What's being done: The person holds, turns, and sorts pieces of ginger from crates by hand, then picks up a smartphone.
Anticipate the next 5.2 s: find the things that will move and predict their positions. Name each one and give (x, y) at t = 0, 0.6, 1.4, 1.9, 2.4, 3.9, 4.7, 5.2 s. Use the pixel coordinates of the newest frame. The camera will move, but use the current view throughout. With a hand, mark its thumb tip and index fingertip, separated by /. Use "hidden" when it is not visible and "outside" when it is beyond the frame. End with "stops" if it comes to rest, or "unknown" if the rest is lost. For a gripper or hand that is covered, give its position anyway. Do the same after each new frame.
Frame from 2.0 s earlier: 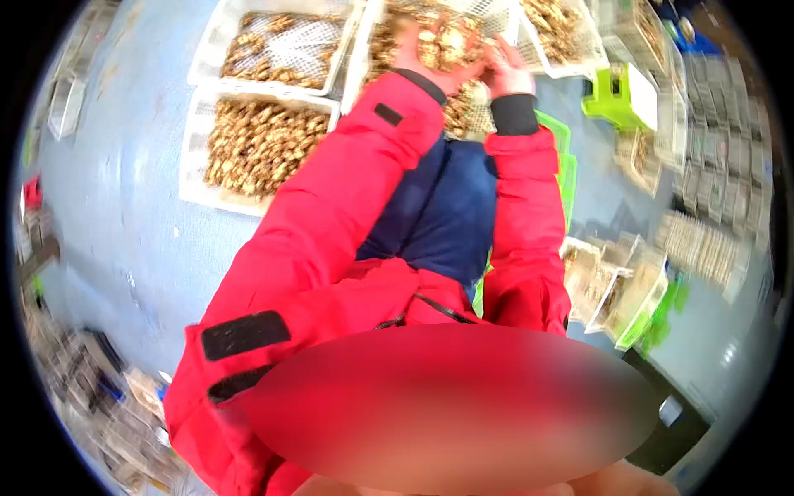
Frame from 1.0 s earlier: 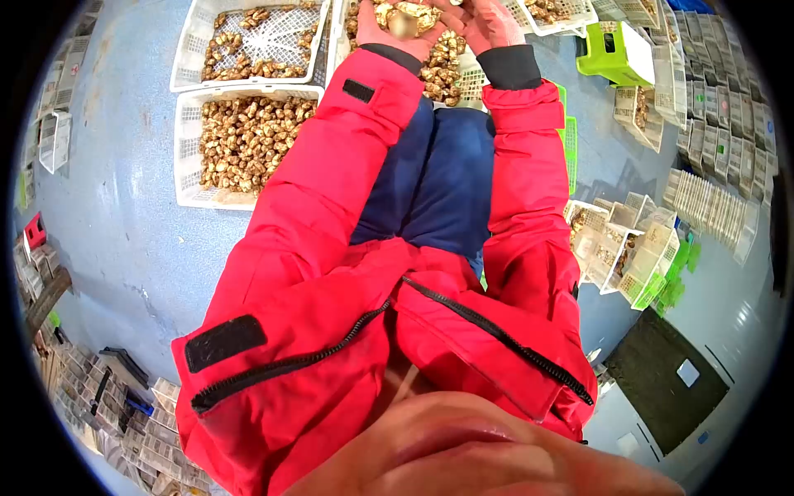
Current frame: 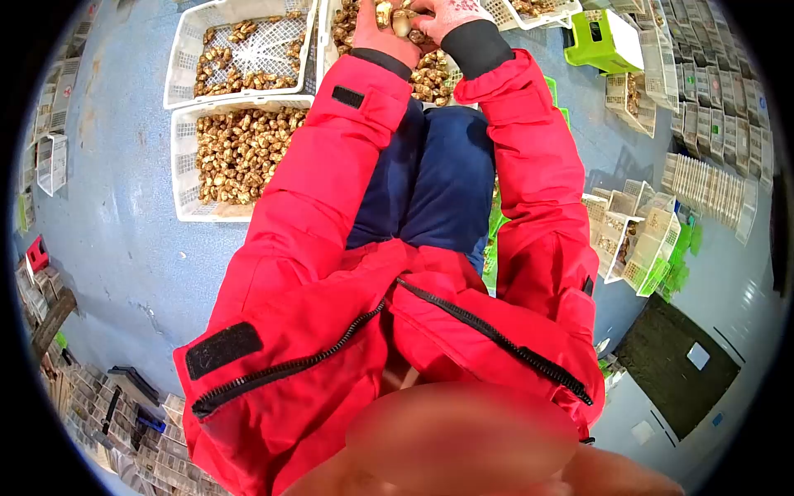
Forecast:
handful of ginger pieces: (398, 19) (405, 24) (411, 31) (407, 33) (271, 63) (326, 30) (309, 43) (320, 49)
left hand: (364, 0)/outside outside outside (379, 11)/(407, 12) (249, 53)/(269, 42) (288, 33)/(316, 10) (276, 37)/(307, 10) (294, 35)/(311, 17)
right hand: (406, 17)/(410, 2) outside (436, 7)/outside outside (358, 31)/(356, 27) (363, 29)/(352, 10) (309, 19)/outside outside

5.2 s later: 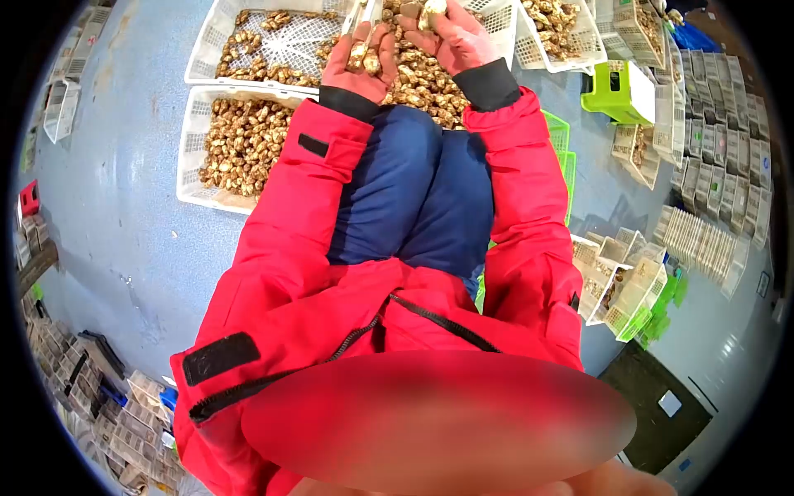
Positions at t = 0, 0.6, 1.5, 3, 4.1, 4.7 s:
knobby ginger piece: (432, 11) (383, 18) (397, 31) hidden hidden hidden
left hand: (341, 38)/(361, 24) (326, 42)/(355, 20) (337, 36)/(363, 25) (353, 47)/(369, 52) (400, 54)/(375, 49) (400, 52)/(387, 50)
right hand: (435, 15)/outside (376, 14)/outside (417, 31)/(401, 11) (503, 207)/(509, 199) (418, 42)/(427, 30) (423, 38)/(431, 37)

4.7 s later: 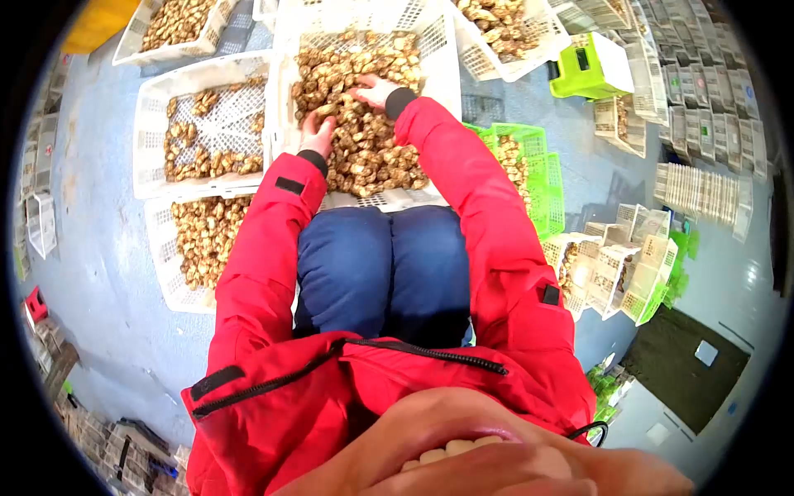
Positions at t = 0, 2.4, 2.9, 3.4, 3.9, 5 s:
handful of ginger pieces: hidden (333, 161) (334, 130) (325, 130) (317, 143) (308, 149)
left hand: (329, 115)/(319, 113) (317, 134)/(345, 89) (284, 124)/(334, 92) (276, 126)/(315, 95) (270, 132)/(314, 96) (260, 138)/(293, 99)
right hand: (349, 92)/(361, 82) (397, 84)/(383, 65) (397, 92)/(385, 52) (361, 123)/(367, 70) (332, 114)/(348, 55) (390, 106)/(391, 64)

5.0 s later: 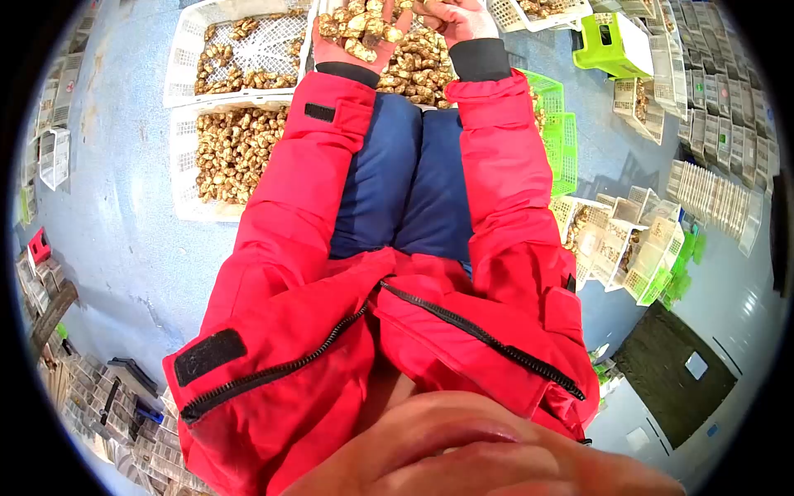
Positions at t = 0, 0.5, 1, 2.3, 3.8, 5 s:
left hand: (320, 12)/outside (334, 12)/outside (321, 15)/outside (401, 41)/outside (317, 18)/outside (337, 13)/outside
right hand: (431, 2)/outside outside (443, 1)/outside (411, 7)/outside (437, 13)/outside (389, 14)/outside

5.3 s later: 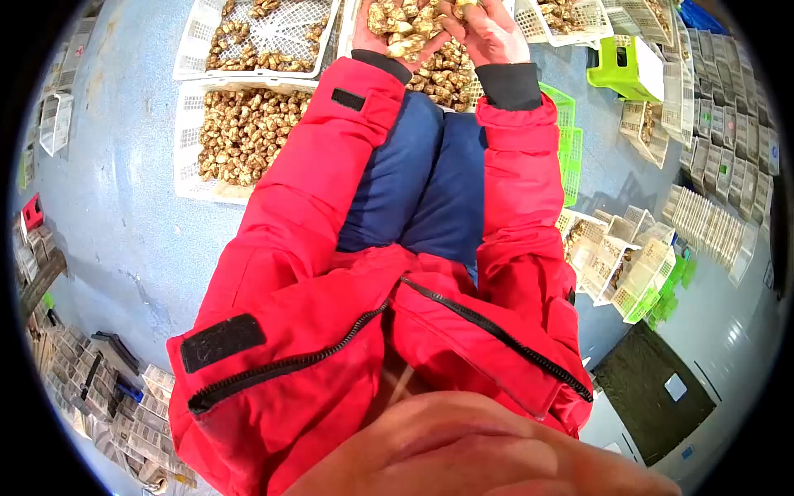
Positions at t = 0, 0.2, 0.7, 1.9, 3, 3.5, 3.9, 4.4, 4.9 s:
handful of ginger pieces: (406, 24) (406, 24) (391, 15) (399, 29) (405, 24) (410, 27) (421, 27) (414, 26) (399, 23)
left hand: outside outside (368, 5)/outside outside outside outside outside outside (368, 3)/outside
right hand: (473, 8)/outside (475, 8)/outside (385, 14)/(389, 2) (425, 24)/outside (442, 3)/outside (448, 9)/(434, 5) outside outside (457, 15)/(444, 2)

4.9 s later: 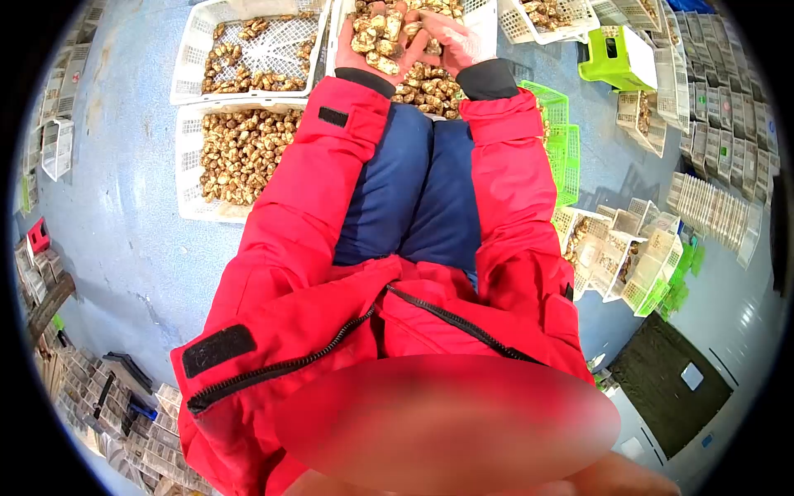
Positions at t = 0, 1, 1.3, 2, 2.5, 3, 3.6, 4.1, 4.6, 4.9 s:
handful of ginger pieces: (378, 37) (379, 39) (378, 39) (376, 30) (404, 48) (394, 33) (392, 45) (404, 45) (398, 38) (413, 36)
knobby ginger piece: (432, 46) (439, 29) (449, 28) hidden hidden hidden hidden hidden hidden hidden
knobby ginger piece: hidden hidden hidden hidden hidden (441, 52) (461, 46) hidden hidden hidden
left hand: (348, 20)/(384, 2) (355, 18)/(389, 7) (351, 22)/(386, 6) (348, 10)/outside (382, 15)/(421, 6) (360, 21)/outside (362, 20)/outside (376, 13)/outside (368, 14)/outside (376, 13)/outside
right hand: (435, 24)/(422, 12) (437, 27)/(432, 9) (453, 24)/(446, 9) (534, 134)/(533, 116) (529, 138)/(528, 116) (455, 63)/(445, 38) (478, 50)/(475, 39) (448, 17)/outside (481, 20)/(468, 5) (450, 30)/(450, 13)

